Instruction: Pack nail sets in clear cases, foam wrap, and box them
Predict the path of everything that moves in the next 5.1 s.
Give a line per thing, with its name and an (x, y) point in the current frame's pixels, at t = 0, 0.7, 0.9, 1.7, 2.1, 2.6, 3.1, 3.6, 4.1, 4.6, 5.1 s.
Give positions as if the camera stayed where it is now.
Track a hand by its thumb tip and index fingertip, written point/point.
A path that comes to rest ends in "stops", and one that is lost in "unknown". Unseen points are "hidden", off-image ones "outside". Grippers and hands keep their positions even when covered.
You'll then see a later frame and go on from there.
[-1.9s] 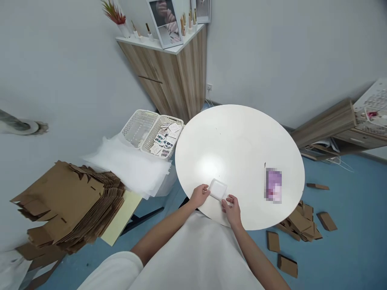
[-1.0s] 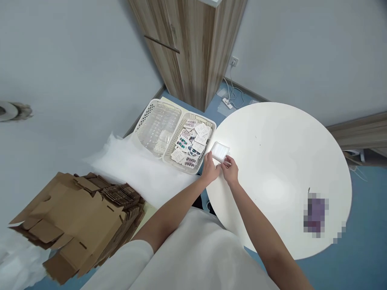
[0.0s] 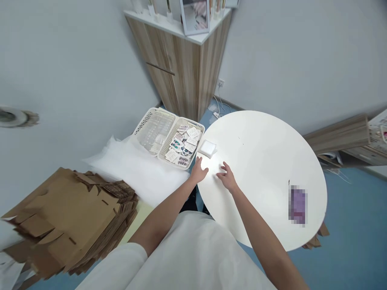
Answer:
brown cardboard mailer box: (68, 213) (68, 213) (68, 213) (73, 221) (63, 224) (65, 227) (155, 190) (242, 203) (256, 204) (258, 201) (257, 197)
left hand: (207, 170)/(202, 158) (170, 210)/(167, 199) (129, 225)/(124, 216) (98, 231)/(98, 223) (98, 235)/(92, 224) (86, 243)/(88, 230) (137, 212)/(124, 201) (211, 203)/(210, 190) (233, 197)/(233, 185) (237, 221)/(243, 204) (237, 212)/(246, 198)
right hand: (219, 174)/(225, 163) (196, 197)/(192, 190) (158, 211)/(160, 199) (118, 198)/(114, 194) (102, 196)/(104, 193) (99, 205)/(102, 193) (189, 192)/(192, 181) (275, 219)/(268, 208) (278, 226)/(277, 215) (278, 216)/(283, 208) (274, 193)/(271, 187)

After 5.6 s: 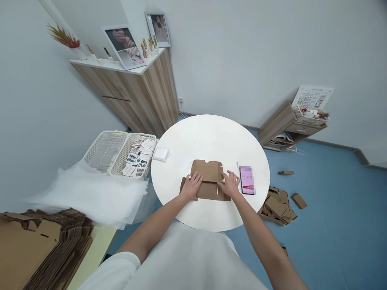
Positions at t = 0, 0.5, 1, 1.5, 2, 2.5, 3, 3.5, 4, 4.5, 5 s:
left hand: (197, 201)/(204, 178) (197, 202)/(194, 177) (186, 192)/(183, 184) (185, 191)/(185, 185) (189, 188)/(188, 184) (189, 190)/(188, 186) (188, 191)/(186, 189) (190, 203)/(186, 182) (193, 203)/(193, 181) (197, 203)/(196, 179) (197, 203)/(196, 180)
right hand: (219, 183)/(220, 175) (215, 199)/(213, 179) (212, 199)/(212, 180) (208, 200)/(212, 178) (204, 201)/(208, 177) (206, 201)/(208, 178) (205, 208)/(207, 180) (207, 205)/(207, 179) (216, 195)/(221, 179) (221, 193)/(222, 189) (218, 191)/(221, 190)

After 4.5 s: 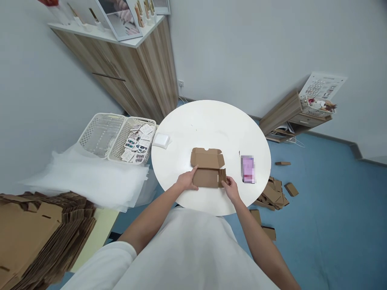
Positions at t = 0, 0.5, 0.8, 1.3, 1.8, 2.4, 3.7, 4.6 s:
white foam-wrapped nail case: (161, 140) (161, 140) (161, 140) (161, 140) (161, 140) (161, 140) (158, 140) (183, 168)
left hand: (199, 190)/(197, 167) (198, 190)/(198, 168) (199, 190)/(198, 167) (202, 189)/(199, 167) (199, 180)/(198, 174) (197, 181)/(193, 174) (161, 150)/(161, 143) (182, 171)/(185, 171)
right hand: (223, 182)/(223, 177) (220, 179)/(222, 178) (220, 180)/(222, 179) (217, 178)/(221, 177) (225, 181)/(224, 178) (223, 185)/(225, 177) (168, 147)/(173, 148) (192, 175)/(195, 172)

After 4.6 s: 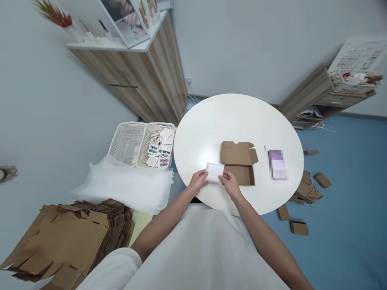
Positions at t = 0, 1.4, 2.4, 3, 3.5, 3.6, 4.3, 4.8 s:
white foam-wrapped nail case: (215, 172) (266, 184) (281, 185) (281, 185) hidden hidden hidden hidden
left hand: (208, 172)/(210, 172) (235, 179)/(234, 181) (217, 152)/(219, 158) (218, 149)/(225, 153) (217, 158)/(224, 163) (219, 161)/(224, 166) (222, 172)/(216, 171) (221, 174)/(219, 168)
right hand: (220, 176)/(221, 172) (246, 179)/(244, 176) (266, 157)/(257, 161) (267, 151)/(252, 151) (264, 160)/(251, 163) (261, 164)/(251, 166) (252, 176)/(251, 174) (249, 178)/(249, 171)

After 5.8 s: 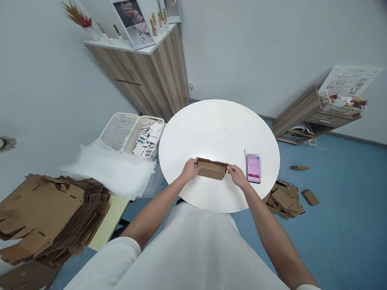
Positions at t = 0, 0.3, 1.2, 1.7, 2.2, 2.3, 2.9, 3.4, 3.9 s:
brown cardboard mailer box: (212, 169) (211, 170) (210, 172) (207, 173) (204, 176) (204, 179) (206, 180) (237, 193) (307, 211)
left hand: (201, 168)/(201, 163) (201, 168)/(201, 163) (197, 167)/(196, 165) (194, 172)/(196, 166) (191, 183)/(191, 175) (191, 183)/(190, 174) (195, 181)/(196, 172) (223, 194)/(225, 181) (299, 213)/(296, 195)
right hand: (228, 167)/(224, 165) (227, 168)/(223, 166) (225, 175)/(224, 169) (222, 178)/(222, 171) (212, 190)/(216, 184) (213, 189)/(218, 184) (216, 190)/(218, 184) (249, 206)/(253, 201) (317, 228)/(320, 228)

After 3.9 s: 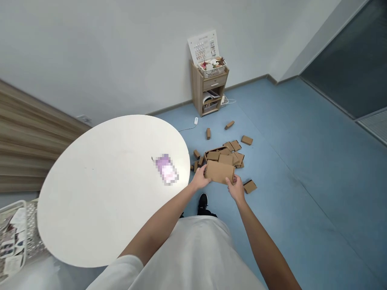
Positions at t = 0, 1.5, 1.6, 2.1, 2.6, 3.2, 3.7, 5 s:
small white nail set card: hidden hidden hidden hidden hidden hidden (32, 239) (8, 266)
left hand: (212, 180)/(207, 165) (138, 226)/(139, 218) (138, 224)/(139, 216) (113, 227)/(113, 219) (31, 278)/(31, 270) (15, 256)/(19, 247) (29, 244)/(31, 238) outside/(10, 267)
right hand: (228, 180)/(233, 175) (162, 188)/(166, 177) (163, 186)/(167, 175) (138, 192)/(142, 181) (66, 240)/(72, 231) (14, 257)/(15, 252) (26, 252)/(25, 248) (10, 263)/(27, 244)

